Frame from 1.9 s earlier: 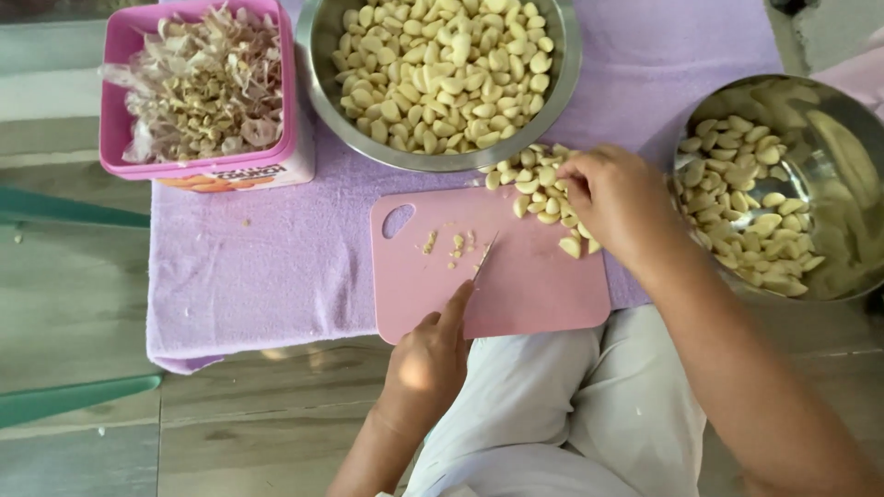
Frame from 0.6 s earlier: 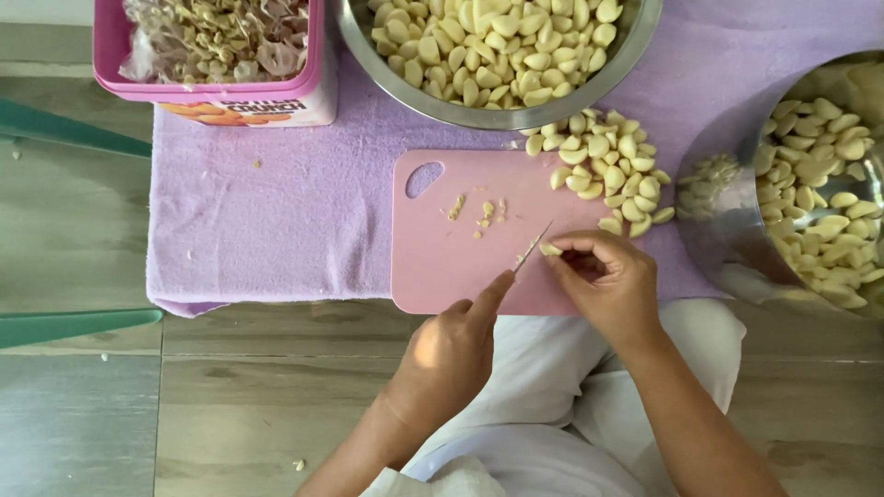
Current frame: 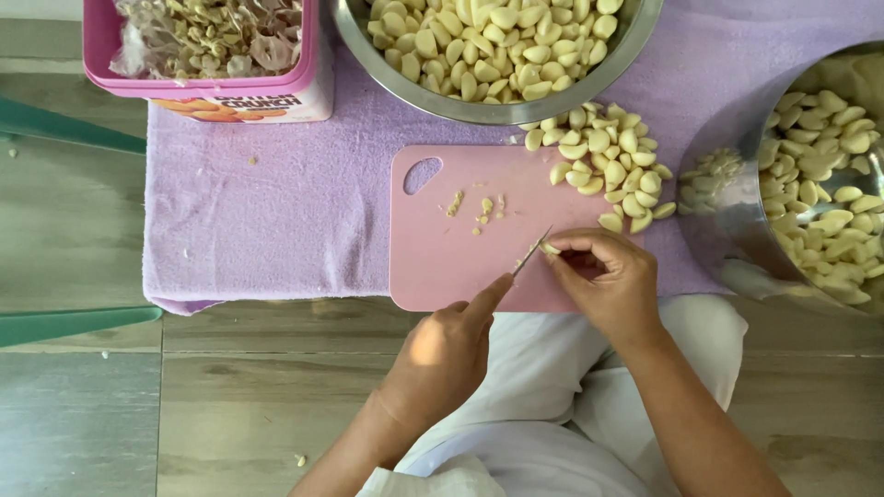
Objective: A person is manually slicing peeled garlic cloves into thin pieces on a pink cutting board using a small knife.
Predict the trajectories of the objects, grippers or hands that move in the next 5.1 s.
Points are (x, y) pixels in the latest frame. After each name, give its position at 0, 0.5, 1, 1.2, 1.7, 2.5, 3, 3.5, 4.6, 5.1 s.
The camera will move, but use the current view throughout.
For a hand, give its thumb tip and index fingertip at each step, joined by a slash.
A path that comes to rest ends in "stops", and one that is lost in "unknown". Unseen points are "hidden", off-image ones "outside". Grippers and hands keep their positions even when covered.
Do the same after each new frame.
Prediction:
small knife: (519, 266) (513, 255) (511, 246) (514, 250) (513, 255) (513, 238) (501, 241) (500, 243) (519, 249) (503, 240)
peeled garlic clove: (550, 248) (587, 260) (646, 267) stops
peeled garlic clove: hidden (613, 225) (614, 222) (602, 216) (551, 231) (586, 254) (618, 290) stops
peeled garlic clove: hidden hidden hidden hidden hidden hidden (641, 225) (628, 243) (548, 230) (582, 267)
left hand: (477, 325)/(504, 281) (470, 316)/(501, 268) (481, 303)/(498, 257) (479, 308)/(500, 264) (475, 318)/(501, 268) (474, 306)/(500, 252) (473, 302)/(488, 254) (469, 299)/(488, 256) (477, 318)/(508, 265) (478, 301)/(490, 252)
right hand: (549, 253)/(552, 246) (573, 263)/(573, 252) (617, 231)/(616, 214) (604, 227)/(600, 213) (550, 231)/(550, 223) (570, 265)/(566, 250) (635, 240)/(643, 220) (631, 252)/(624, 230) (546, 237)/(546, 225) (611, 238)/(606, 218)

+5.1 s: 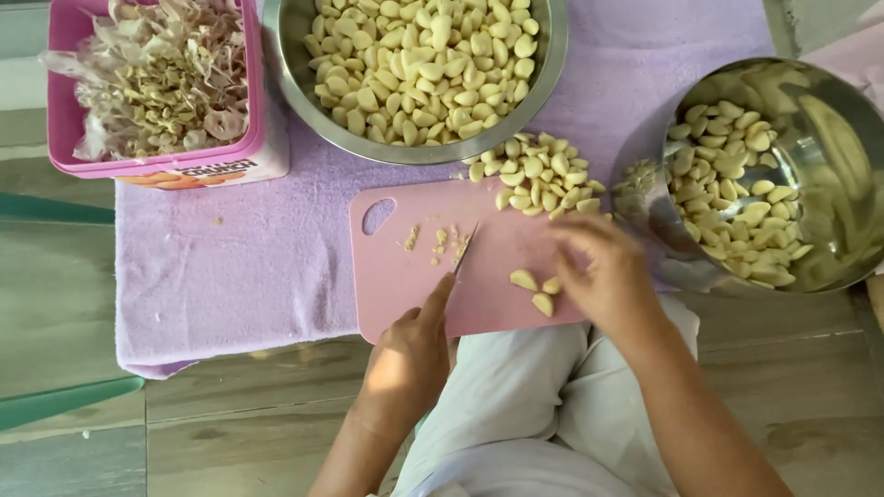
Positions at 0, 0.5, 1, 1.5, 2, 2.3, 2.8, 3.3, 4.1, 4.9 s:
small knife: (457, 266) (457, 268) (466, 280) (469, 284) (466, 266) (456, 266) (461, 270) (462, 273) (464, 264) (464, 265)
peeled garlic clove: hidden hidden (496, 254) (498, 252) (504, 276) (509, 275) (509, 275) (509, 275) (509, 275) hidden
peeled garlic clove: hidden hidden hidden hidden hidden (581, 229) (501, 248) (483, 244) (484, 245) (501, 268)
left hand: (441, 327)/(446, 279) (438, 325)/(448, 280) (438, 341)/(455, 291) (440, 353)/(460, 297) (443, 330)/(455, 277) (440, 323)/(448, 279) (441, 326)/(451, 279) (441, 331)/(454, 287) (437, 328)/(455, 278) (443, 322)/(455, 279)
right hand: (549, 252)/(541, 235) (553, 217)/(549, 209) (489, 256)/(490, 248) (495, 255)/(493, 245) (507, 281)/(502, 268) (592, 241)/(577, 216) (499, 249)/(502, 247) (480, 252)/(479, 239) (496, 249)/(487, 234) (499, 297)/(493, 270)

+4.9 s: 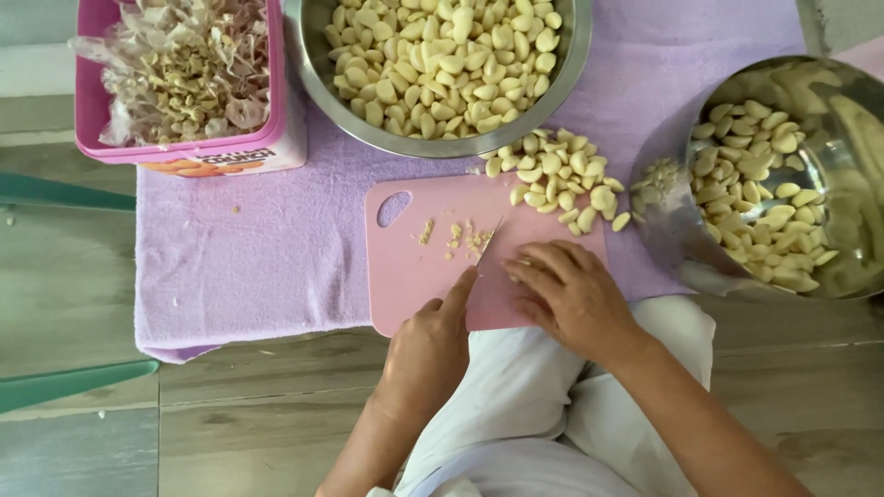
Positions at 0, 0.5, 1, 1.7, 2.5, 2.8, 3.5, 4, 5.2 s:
small knife: (479, 260) (480, 260) (480, 261) (481, 260) (480, 263) (481, 263) (484, 260) (484, 266) (485, 304)
peeled garlic clove: (518, 263) (529, 279) hidden hidden hidden hidden hidden hidden hidden
left hand: (456, 315)/(470, 273) (458, 316)/(470, 271) (457, 316)/(470, 271) (456, 318)/(470, 273) (456, 321)/(469, 275) (454, 320)/(468, 276) (460, 321)/(472, 276) (463, 320)/(473, 277) (460, 358)/(473, 318)
right hand: (515, 293)/(509, 266) (511, 279)/(527, 280) (603, 198)/(598, 202) (553, 293)/(562, 278) (504, 171)/(508, 154) (491, 178)/(499, 153) (486, 191)/(473, 164) (512, 199)/(499, 180) (512, 233)/(505, 210)

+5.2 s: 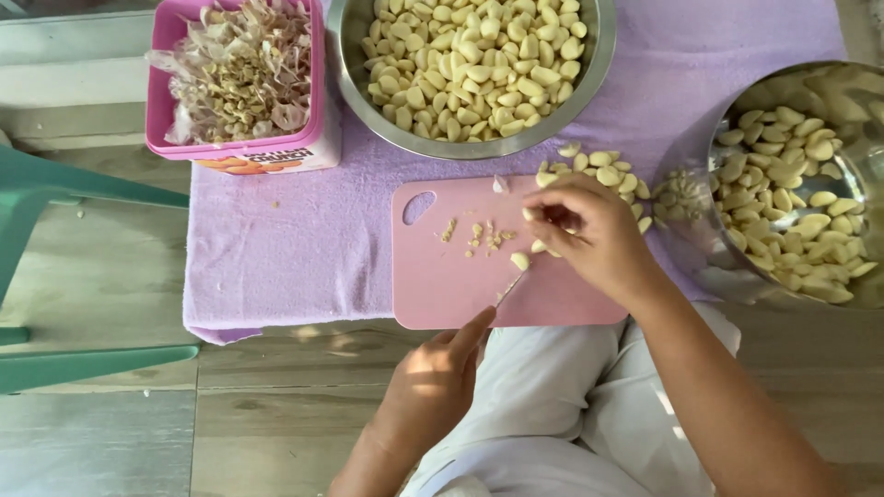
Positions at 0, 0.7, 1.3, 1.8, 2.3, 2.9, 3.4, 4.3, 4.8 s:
small knife: (501, 297) (517, 273) (533, 275) (528, 268) (536, 265) (531, 264) (537, 274) (519, 255) (482, 245)
peeled garlic clove: (532, 213) (556, 255) hidden hidden (547, 260) (543, 259) (546, 257) (549, 258) (564, 262)
left hand: (475, 348)/(489, 310) (507, 300)/(523, 255) (522, 297)/(526, 250) (514, 293)/(524, 246) (516, 296)/(532, 250) (514, 292)/(533, 249) (517, 299)/(533, 246) (499, 287)/(517, 238) (471, 263)/(484, 224)
right hand: (528, 228)/(522, 206) (555, 273)/(559, 246) (541, 270)/(550, 257) (535, 275)/(552, 260) (540, 274)/(553, 252) (538, 273)/(556, 250) (542, 276)/(551, 242) (552, 272)/(551, 241) (576, 269)/(567, 243)

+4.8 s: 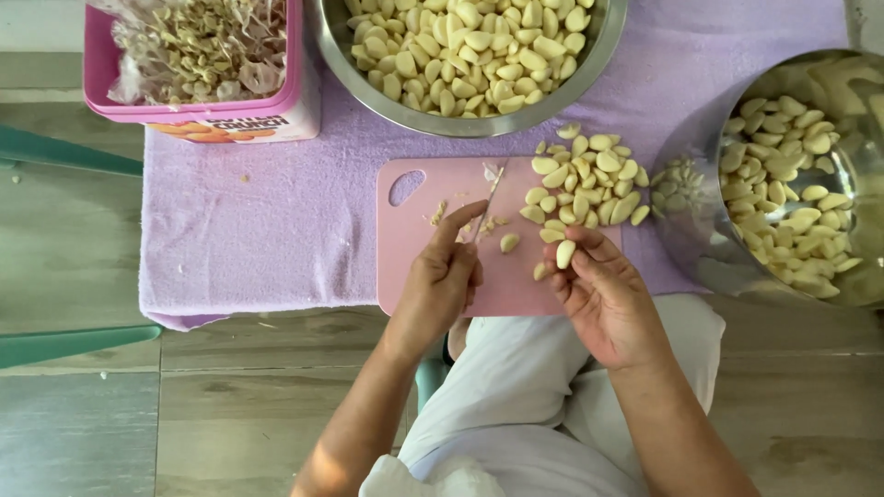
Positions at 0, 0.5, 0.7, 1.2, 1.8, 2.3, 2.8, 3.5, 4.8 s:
small knife: (478, 232) (465, 259) (467, 274) (477, 268) (479, 270) (480, 267) (478, 257) (487, 266) (485, 255)
peeled garlic clove: (565, 253) (525, 285) (500, 282) (494, 261) (495, 259) (495, 260) (509, 280) stops
peeled garlic clove: (508, 243) (508, 243) (508, 243) (508, 243) (508, 243) (508, 243) (508, 243) (509, 242) (546, 261)
left hand: (466, 252)/(481, 209) (454, 289)/(464, 253) (457, 305)/(466, 267) (451, 325)/(468, 284) (444, 336)/(469, 288) (448, 339)/(472, 281) (444, 323)/(470, 270) (452, 338)/(477, 282) (455, 316)/(476, 272)
right hand: (576, 260)/(568, 233) (524, 297)/(530, 272) (494, 294)/(503, 272) (490, 267)/(494, 251) (493, 265)/(496, 246) (487, 268)/(493, 251) (513, 272)/(517, 252) (502, 249)/(511, 239) (538, 272)/(539, 254)

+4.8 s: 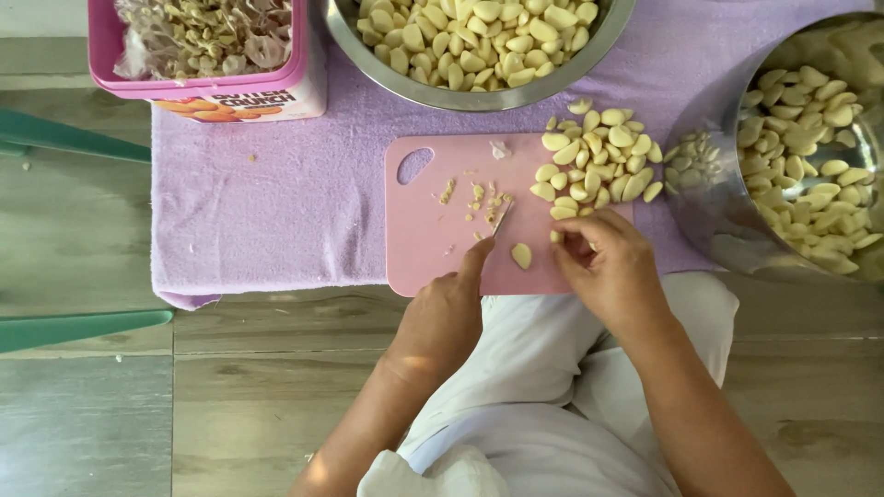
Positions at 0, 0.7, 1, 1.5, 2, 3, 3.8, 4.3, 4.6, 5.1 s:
small knife: (495, 231) (501, 243) (501, 244) (508, 235) (501, 248) (466, 237) (486, 262) (497, 264) (495, 265) (502, 250)
peeled garlic clove: (557, 236) (517, 227) (518, 228) (520, 230) (533, 247) hidden hidden hidden hidden hidden
left hand: (464, 293)/(485, 249) (462, 305)/(488, 259) (462, 304)/(489, 259) (467, 300)/(496, 251) (471, 298)/(487, 260) (435, 253)/(448, 238) (467, 307)/(476, 267) (458, 336)/(482, 278) (460, 333)/(483, 279) (461, 326)/(489, 264)
right hand: (548, 248)/(550, 229) (522, 233)/(517, 224) (522, 232)/(518, 225) (524, 234)/(519, 225) (514, 267)/(517, 241) (563, 98)/(544, 82) (519, 246)/(521, 232) (519, 242)/(519, 232) (518, 240)/(520, 232) (531, 241)/(533, 235)

